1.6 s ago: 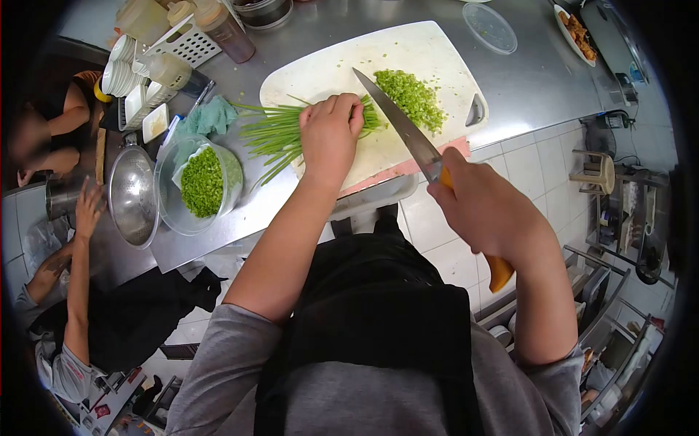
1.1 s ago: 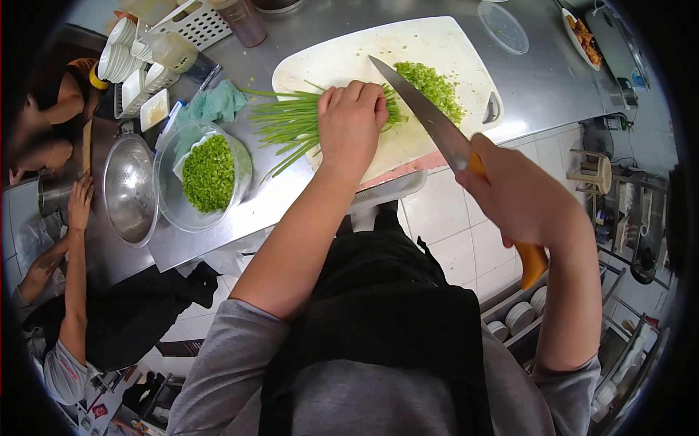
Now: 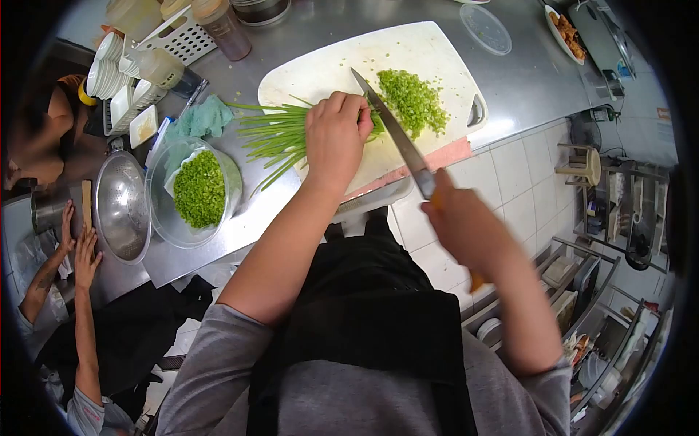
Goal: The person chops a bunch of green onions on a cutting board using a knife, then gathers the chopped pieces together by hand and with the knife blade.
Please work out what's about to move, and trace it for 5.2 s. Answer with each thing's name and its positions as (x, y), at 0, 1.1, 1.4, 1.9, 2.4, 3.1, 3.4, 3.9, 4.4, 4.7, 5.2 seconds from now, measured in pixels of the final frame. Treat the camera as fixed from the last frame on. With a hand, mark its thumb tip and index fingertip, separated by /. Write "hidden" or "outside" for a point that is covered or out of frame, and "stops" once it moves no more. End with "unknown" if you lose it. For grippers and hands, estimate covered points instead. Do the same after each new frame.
long knife with orange handle: (419, 172) (407, 161) (414, 159) (424, 159) (430, 156) (426, 159) (422, 160) (409, 157) (411, 146) stops
bunch of green onions: (306, 131) (307, 128) (307, 124) (311, 121) (315, 119) (309, 124) (311, 123) (309, 121) stops
left hand: (364, 111)/(363, 106) (369, 109)/(358, 83) (384, 125)/(360, 86) (384, 131)/(370, 73) (382, 137)/(374, 70) (364, 130)/(361, 85) (385, 144)/(363, 74) (367, 129)/(357, 88) (366, 119)/(363, 89) (374, 117)/(367, 79) (386, 109)/(362, 69)
right hand: (427, 201)/(441, 187) (409, 186)/(423, 173) (418, 186)/(431, 172) (432, 189)/(444, 176) (438, 189)/(450, 175) (432, 190)/(444, 177) (428, 191)/(440, 178) (417, 189)/(428, 172) (418, 184)/(430, 169) stops

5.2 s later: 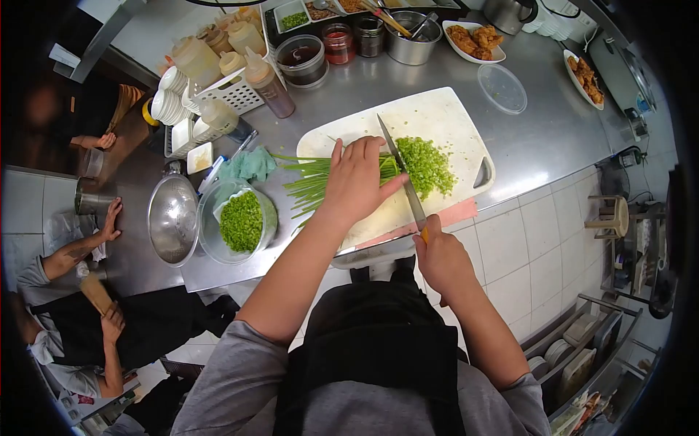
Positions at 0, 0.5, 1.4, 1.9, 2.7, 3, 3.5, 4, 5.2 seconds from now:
long knife with orange handle: (415, 205) (416, 211) (432, 216) (472, 211) (415, 204) (429, 207) (423, 205) (411, 214) (411, 220)
bunch of green onions: (333, 177) (337, 177) (351, 163) (356, 170) (340, 172) (338, 180) (336, 182) stops
left hand: (396, 175)/(378, 139) (393, 178)/(386, 164) (398, 162)/(400, 158) (397, 159)/(393, 157) (378, 157)/(375, 152) (382, 168)/(378, 161) (380, 169)/(378, 163) stops
right hand: (417, 237)/(430, 229) (417, 239)/(431, 230) (431, 240)/(444, 232) (468, 240)/(479, 238) (418, 235)/(431, 229) (436, 227)/(447, 216) (429, 233)/(444, 225) (414, 245)/(428, 232) (414, 247)/(428, 237)

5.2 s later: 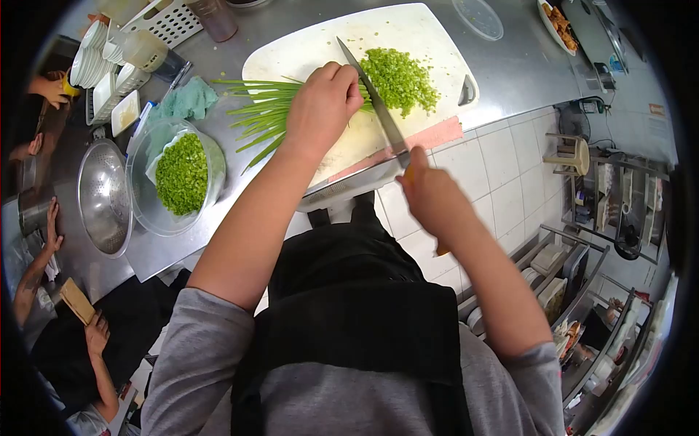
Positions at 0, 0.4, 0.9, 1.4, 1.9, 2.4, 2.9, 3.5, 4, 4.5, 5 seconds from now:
long knife with orange handle: (395, 142) (417, 138) (390, 141) (416, 157) (397, 131) (382, 137) (404, 150) (393, 133) (409, 130) (418, 132) (391, 135)
left hand: (352, 86)/(350, 79) (351, 88)/(349, 82) (350, 88)/(347, 82) (348, 87)/(346, 81) (346, 89)/(344, 83) (345, 88)/(341, 81) (344, 87)/(340, 80) (342, 79)/(332, 53) (348, 102)/(325, 49) (346, 107)/(348, 77) (343, 89)/(342, 67)
right hand: (403, 173)/(418, 160) (427, 177)/(444, 167) (404, 179)/(418, 163) (417, 186)/(430, 166) (403, 164)/(416, 146) (391, 176)/(405, 163) (405, 174)/(417, 158) (398, 157)/(407, 147) (420, 157)/(424, 148) (429, 158)/(431, 147) (402, 172)/(411, 159)

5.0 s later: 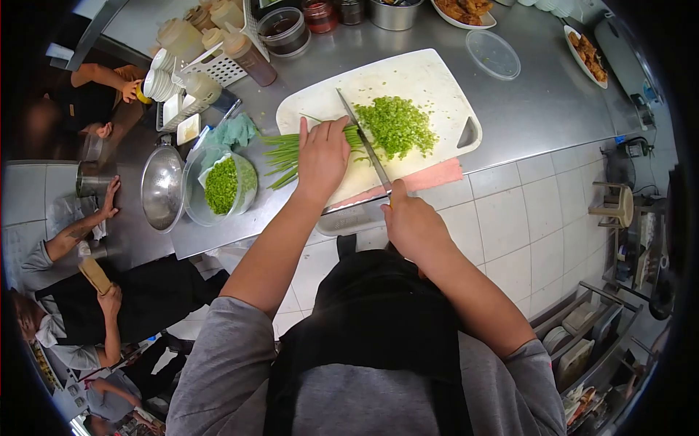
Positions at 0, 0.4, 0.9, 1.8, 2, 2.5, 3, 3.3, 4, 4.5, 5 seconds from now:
long knife with orange handle: (381, 174) (385, 175) (384, 181) (385, 184) (372, 164) (370, 169) (372, 179) (368, 176) (360, 161) (360, 169) (366, 158)
left hand: (347, 134)/(346, 116) (342, 132)/(338, 127) (345, 139)/(340, 134) (342, 138)/(339, 133) (341, 139)/(338, 134) (341, 141)/(337, 136) (340, 139)/(335, 135) (340, 139)/(334, 135) (340, 141)/(334, 134) (340, 140)/(334, 135) (352, 151)/(339, 120)
right hand: (386, 206)/(399, 196) (391, 203)/(405, 190) (385, 205)/(403, 197) (383, 211)/(400, 196) (379, 198)/(393, 183) (373, 202)/(386, 190) (371, 206)/(388, 194) (370, 209)/(387, 202) (359, 182)/(374, 176) (359, 195)/(376, 184) (365, 180)/(381, 172)

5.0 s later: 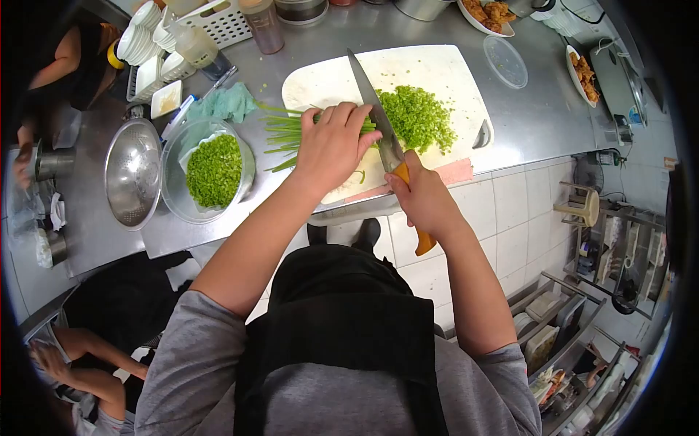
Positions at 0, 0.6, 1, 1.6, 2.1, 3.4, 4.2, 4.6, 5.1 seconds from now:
long knife with orange handle: (391, 150) (401, 155) (401, 156) (393, 161) (392, 156) (410, 181) (404, 165) (400, 180) (410, 175)
left hand: (376, 141)/(365, 105) (353, 159)/(358, 102) (362, 164)/(366, 102) (360, 155)/(359, 100) (358, 148)/(359, 111) (361, 119)/(358, 114) stops
right hand: (389, 175)/(404, 167) (405, 180)/(417, 169) (404, 181)/(417, 171) (393, 184)/(407, 177) (393, 181)/(406, 172) (415, 216)/(431, 202) (405, 196)/(420, 185) (402, 214)/(417, 200) (407, 205)/(422, 189)

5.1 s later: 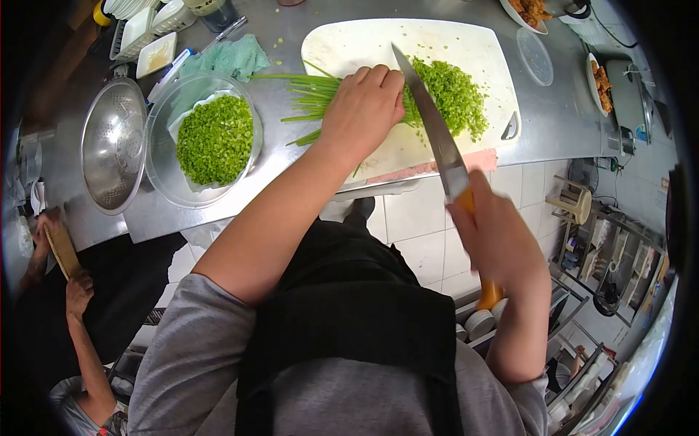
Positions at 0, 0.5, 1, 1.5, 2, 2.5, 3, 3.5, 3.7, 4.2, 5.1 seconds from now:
long knife with orange handle: (450, 163) (431, 141) (417, 145) (432, 166) (431, 146) (412, 142) (420, 155) (417, 145) (422, 153) (434, 154) (455, 167)
right hand: (446, 197)/(460, 181) (425, 180)/(442, 172) (414, 181)/(430, 167) (427, 200)/(445, 191) (428, 180)/(446, 173) (410, 177)/(428, 163) (419, 195)/(435, 185) (413, 175)/(428, 165) (417, 186)/(434, 176) (432, 187)/(444, 175) (462, 203)/(471, 183)

